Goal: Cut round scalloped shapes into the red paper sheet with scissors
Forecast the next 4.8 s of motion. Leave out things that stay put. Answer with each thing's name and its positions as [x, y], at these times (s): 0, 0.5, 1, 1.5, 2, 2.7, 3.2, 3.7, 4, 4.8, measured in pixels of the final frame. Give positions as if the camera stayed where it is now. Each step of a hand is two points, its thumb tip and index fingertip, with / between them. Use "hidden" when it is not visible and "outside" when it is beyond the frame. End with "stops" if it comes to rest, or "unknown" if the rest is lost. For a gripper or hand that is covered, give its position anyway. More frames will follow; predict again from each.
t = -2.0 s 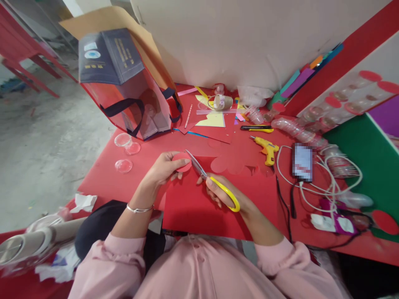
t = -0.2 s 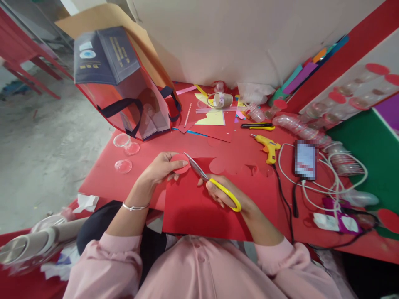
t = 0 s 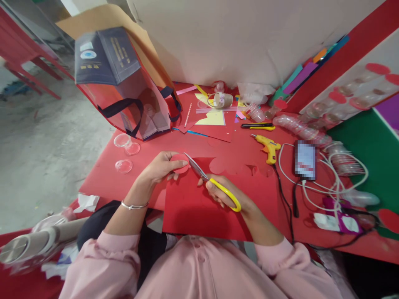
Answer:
left hand: [189, 163]/[183, 166] [188, 164]/[181, 167] [190, 165]/[183, 165] [190, 163]/[182, 166] [187, 163]/[181, 167] [188, 165]/[180, 168] [186, 166]/[180, 168] [186, 167]/[181, 169] [187, 169]/[181, 169] [185, 171]/[182, 170]
right hand: [205, 180]/[200, 187] [204, 181]/[201, 188] [204, 182]/[201, 189] [202, 182]/[196, 186] [197, 182]/[192, 185] stops

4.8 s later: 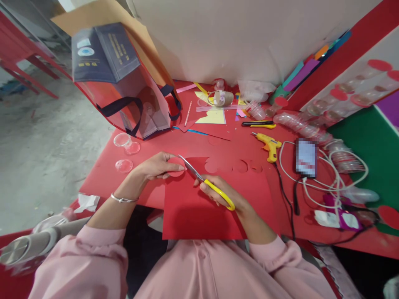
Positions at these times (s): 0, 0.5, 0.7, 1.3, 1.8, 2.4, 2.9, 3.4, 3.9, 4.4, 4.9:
yellow-handled scissors: [203, 180] [202, 180] [203, 181] [213, 178] [223, 179] [219, 209] [226, 203] [232, 193] [229, 192] [226, 193] [233, 179]
small red paper circle: [176, 166] [174, 167] [174, 168] [178, 169] [187, 178] [189, 211] [203, 207] [216, 191] [211, 189] [208, 188] [213, 186]
left hand: [186, 170]/[183, 169] [184, 169]/[183, 168] [184, 169]/[182, 168] [190, 171]/[186, 165] [202, 181]/[193, 170] [212, 220]/[194, 194] [224, 213]/[212, 199] [234, 196]/[222, 187] [229, 194]/[219, 186] [226, 194]/[213, 185] [218, 178]/[215, 178]
right hand: [198, 183]/[200, 191] [196, 184]/[198, 191] [196, 184]/[198, 189] [202, 184]/[202, 180] [207, 186]/[206, 174] [210, 221]/[216, 193] [223, 210]/[225, 189] [229, 198]/[231, 179] [227, 197]/[228, 179] [223, 198]/[225, 181] [219, 189]/[218, 172]

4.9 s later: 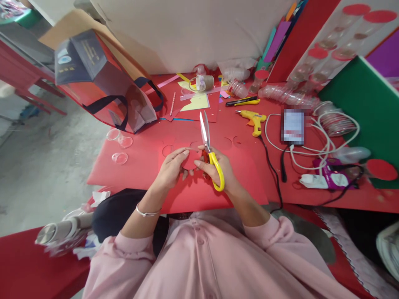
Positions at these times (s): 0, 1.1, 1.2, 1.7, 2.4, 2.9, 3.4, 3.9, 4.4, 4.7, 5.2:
yellow-handled scissors: [208, 151] [213, 151] [211, 151] [213, 149] [217, 152] [207, 161] [206, 175] stops
small red paper circle: [191, 160] [190, 161] [190, 161] [193, 161] [195, 162] [186, 163] [184, 166] stops
left hand: [192, 151]/[194, 154] [192, 160]/[187, 148] [191, 160]/[187, 148] [189, 160]/[189, 153] [190, 160]/[188, 154] [184, 158]/[179, 163] [184, 161]/[179, 164] stops
right hand: [193, 160]/[196, 148] [194, 156]/[202, 149] [193, 157]/[201, 149] [195, 154]/[203, 146] [197, 158]/[207, 151] [191, 166]/[196, 160] [204, 182]/[195, 179] [202, 181]/[195, 180] stops

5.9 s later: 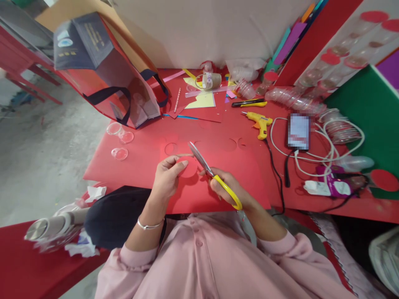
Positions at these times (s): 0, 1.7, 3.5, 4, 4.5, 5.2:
yellow-handled scissors: [212, 174] [220, 163] hidden hidden [259, 204] [242, 227]
small red paper circle: [188, 167] [194, 168] hidden [219, 227] [217, 224] [205, 220]
left hand: [190, 161]/[184, 163] [195, 163]/[189, 165] [194, 213]/[186, 218] [221, 230]/[214, 213] [217, 230]/[209, 223] [208, 225]/[199, 218]
right hand: [207, 180]/[201, 178] [200, 172]/[204, 159] unknown

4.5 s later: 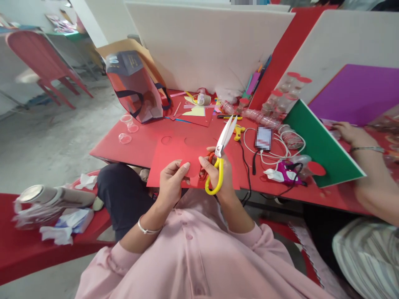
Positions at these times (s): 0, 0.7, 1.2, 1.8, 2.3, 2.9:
yellow-handled scissors: [219, 154] [209, 176] [217, 145] [200, 131] stops
small red paper circle: [191, 167] [184, 160] [182, 136] [169, 121] hidden hidden
left hand: [190, 163]/[187, 170] [184, 157]/[180, 164] [183, 134]/[178, 131] [172, 119]/[172, 120] [181, 135]/[177, 135] [184, 134]/[181, 137]
right hand: [199, 156]/[206, 152] [197, 180]/[197, 170] [206, 147]/[208, 144] [200, 135]/[202, 127] stops

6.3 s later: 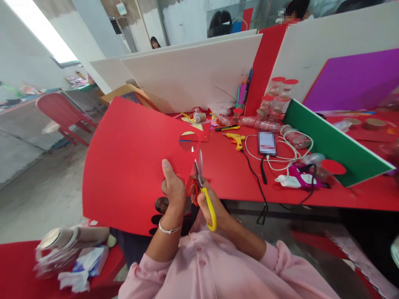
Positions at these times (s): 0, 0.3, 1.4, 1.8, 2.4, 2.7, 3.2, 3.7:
large red paper sheet: [134, 166] [129, 168] [126, 172] [125, 186] [129, 177] [125, 175] [127, 172] [132, 171]
left hand: [162, 159]/[174, 172] [166, 159]/[179, 177] [180, 163]/[187, 178] [182, 163]/[189, 175] [180, 164]/[187, 178] stops

